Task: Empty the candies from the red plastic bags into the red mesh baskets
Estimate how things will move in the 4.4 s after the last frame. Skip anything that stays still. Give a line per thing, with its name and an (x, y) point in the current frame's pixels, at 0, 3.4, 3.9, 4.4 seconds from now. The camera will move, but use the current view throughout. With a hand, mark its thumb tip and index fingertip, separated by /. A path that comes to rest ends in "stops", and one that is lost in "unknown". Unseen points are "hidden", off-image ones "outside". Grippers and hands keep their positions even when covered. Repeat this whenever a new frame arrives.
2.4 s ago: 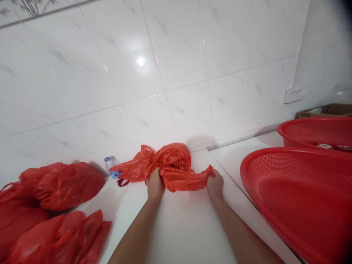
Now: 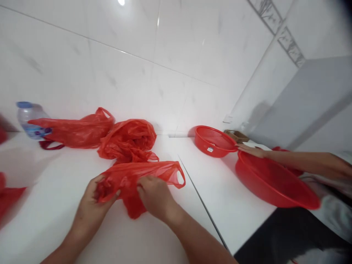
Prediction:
red and white wrapped candy: hidden (211, 182) (208, 182) (202, 165)

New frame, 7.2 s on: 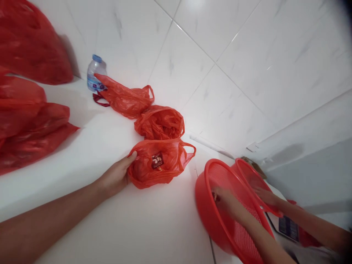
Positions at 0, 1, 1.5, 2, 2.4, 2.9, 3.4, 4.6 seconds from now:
red plastic bag: (158, 163) (157, 162) (157, 162) (157, 163) (155, 162) (155, 163) (169, 163) (162, 173)
red mesh basket: (234, 213) (234, 213) (234, 213) (246, 219) (247, 206) stops
gold wrapped candy: hidden hidden hidden hidden (179, 151) (146, 163) hidden hidden
left hand: (139, 153)/(147, 153) (138, 151)/(148, 152) (139, 151)/(146, 150) (137, 151)/(147, 152) (135, 150)/(147, 151) (139, 155)/(148, 148) (134, 139)/(134, 127) (123, 168)/(115, 140)

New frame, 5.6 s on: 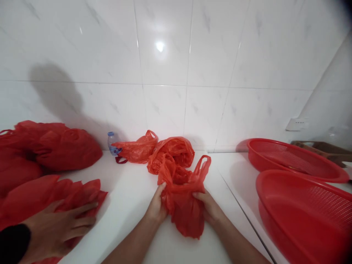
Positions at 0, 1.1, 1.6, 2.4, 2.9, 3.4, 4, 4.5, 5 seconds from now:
red plastic bag: (184, 202) (184, 218) (192, 221) (187, 225) (188, 226) (193, 229) (193, 230) (194, 229) (194, 226)
left hand: (169, 182)/(175, 182) (179, 196)/(178, 193) (196, 214)/(185, 182) (175, 184)/(179, 189) (182, 190)/(185, 190) (189, 201)/(194, 198) (182, 206)/(186, 208) (185, 210)/(193, 206) (183, 207)/(184, 211)
right hand: (195, 192)/(190, 185) (184, 197)/(182, 184) (189, 189)/(189, 194) (199, 186)/(183, 195) (187, 201)/(187, 192) (190, 198)/(186, 196) (190, 204)/(187, 197) (193, 199)/(191, 195) (199, 189)/(194, 187)

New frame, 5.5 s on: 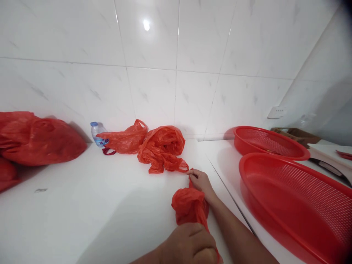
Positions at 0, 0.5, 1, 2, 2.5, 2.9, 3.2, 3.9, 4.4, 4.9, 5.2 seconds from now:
red plastic bag: (190, 206) (190, 209) (63, 203) (36, 213) stops
red plastic bag: hidden hidden hidden (171, 166) (175, 158) (174, 169) (176, 170) (183, 167) (187, 164) (188, 167) (187, 173)
bundle of red plastic bags: (162, 147) (162, 147) (162, 147) (158, 147) (159, 143) (154, 145) (156, 148) stops
left hand: (218, 258)/outside (181, 217)/(189, 215) (70, 201)/(61, 192) (154, 177)/(158, 175) (147, 168)/(148, 161) (161, 176)/(156, 160) (159, 173)/(163, 170) (164, 175)/(161, 165) (160, 173)/(156, 161) (165, 187)/(176, 176) (166, 180)/(166, 164)
right hand: (190, 174)/(187, 173) (193, 168)/(191, 170) (190, 172)/(188, 174) (166, 177)/(164, 166) (188, 169)/(187, 159) (187, 178)/(180, 167) (194, 174)/(188, 165) (207, 167)/(206, 163) (208, 162)/(206, 166) (199, 165)/(193, 161) (198, 170)/(199, 165)

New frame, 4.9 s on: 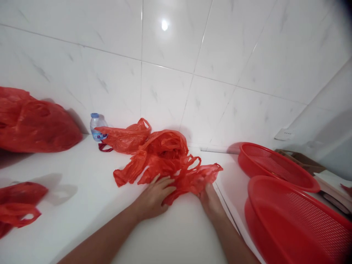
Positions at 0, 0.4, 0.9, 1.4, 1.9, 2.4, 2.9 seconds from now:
red plastic bag: (193, 182) (191, 188) (189, 214) (201, 213) (196, 212) (189, 202) (193, 191)
bundle of red plastic bags: (161, 152) (161, 152) (160, 149) (165, 148) (172, 147) (176, 149) (176, 149)
left hand: (163, 201)/(177, 189) (167, 194)/(169, 175) (161, 167)/(159, 156) unknown
right hand: (205, 181)/(199, 175) (204, 187)/(204, 181) (208, 187)/(205, 188) (211, 178)/(202, 180) (208, 179)/(204, 178) (213, 178)/(211, 175) (222, 189)/(236, 179)

